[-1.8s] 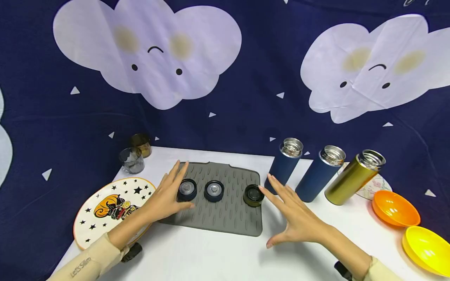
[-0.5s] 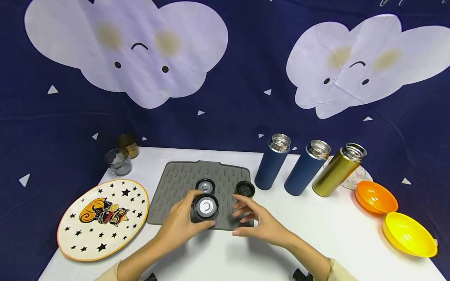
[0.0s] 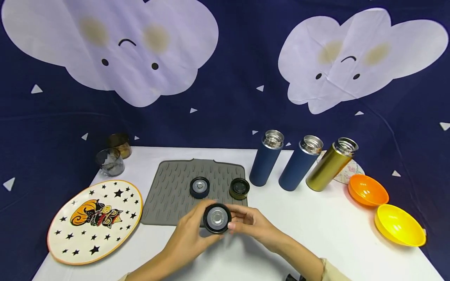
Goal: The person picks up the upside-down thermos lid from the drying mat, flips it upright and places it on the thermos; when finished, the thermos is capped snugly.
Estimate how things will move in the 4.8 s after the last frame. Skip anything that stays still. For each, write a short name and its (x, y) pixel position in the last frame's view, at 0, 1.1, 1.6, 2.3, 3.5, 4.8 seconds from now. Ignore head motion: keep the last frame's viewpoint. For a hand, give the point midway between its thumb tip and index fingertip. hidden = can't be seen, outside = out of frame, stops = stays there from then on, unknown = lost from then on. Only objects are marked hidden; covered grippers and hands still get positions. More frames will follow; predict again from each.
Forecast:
blue thermos lid with steel top: (217, 219) (225, 222) (224, 225) (249, 153) (277, 135) (274, 136)
left hand: (221, 220) (225, 217) (234, 226) (257, 154) (278, 137) (275, 132)
right hand: (226, 217) (232, 225) (233, 231) (271, 166) (267, 152) (267, 152)

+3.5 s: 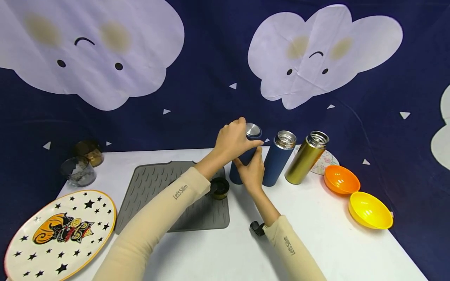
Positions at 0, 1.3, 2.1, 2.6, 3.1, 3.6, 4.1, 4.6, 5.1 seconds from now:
left hand: (253, 135) (250, 129) (249, 127) (250, 125) (251, 127) (250, 128) (253, 134) (252, 138) (232, 139)

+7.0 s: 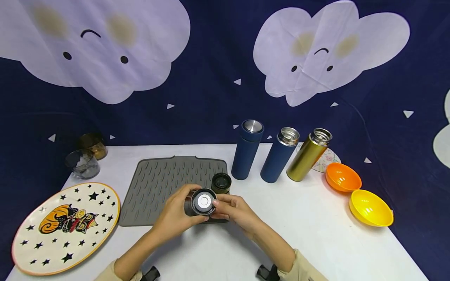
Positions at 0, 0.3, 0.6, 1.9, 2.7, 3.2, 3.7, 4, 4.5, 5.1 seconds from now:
blue thermos lid with black top: (204, 201) (209, 198) (212, 197) (254, 165) (301, 134) (299, 137) stops
left hand: (205, 204) (206, 198) (204, 193) (258, 166) (303, 130) (299, 134) (293, 134) (295, 134) (294, 134) (297, 136)
right hand: (210, 201) (215, 201) (218, 201) (283, 155) (284, 153) (285, 156) stops

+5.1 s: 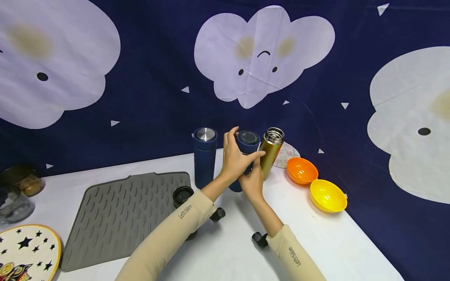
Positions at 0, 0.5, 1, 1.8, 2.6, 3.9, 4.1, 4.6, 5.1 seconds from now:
blue thermos lid with black top: (248, 140) (248, 140) (248, 140) (249, 141) (248, 141) (246, 141) (247, 141) (238, 135) (238, 135)
left hand: (251, 137) (248, 133) (250, 132) (252, 135) (250, 136) (254, 143) (253, 147) (238, 165) (173, 202)
right hand: (245, 161) (245, 160) (244, 161) (245, 161) (245, 162) (243, 161) (240, 162) (241, 160) (236, 154)

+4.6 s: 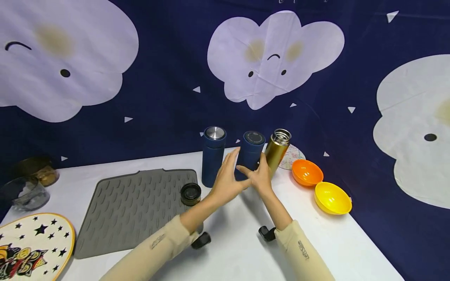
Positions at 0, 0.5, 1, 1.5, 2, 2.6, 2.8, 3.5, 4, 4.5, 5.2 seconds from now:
gold thermos lid: (191, 194) (191, 194) (192, 192) (187, 210) (190, 214) (183, 219) (182, 224) (207, 187) (260, 152) (285, 139) (291, 136)
left hand: (246, 164) (182, 198) (193, 193) (191, 211) (187, 212) (186, 217) (189, 222) (216, 188) (267, 154) (290, 138) (292, 131)
right hand: (248, 159) (243, 154) (240, 171) (197, 208) (195, 214) (189, 229) (184, 238) (237, 183) (285, 148) (282, 155) (284, 155)

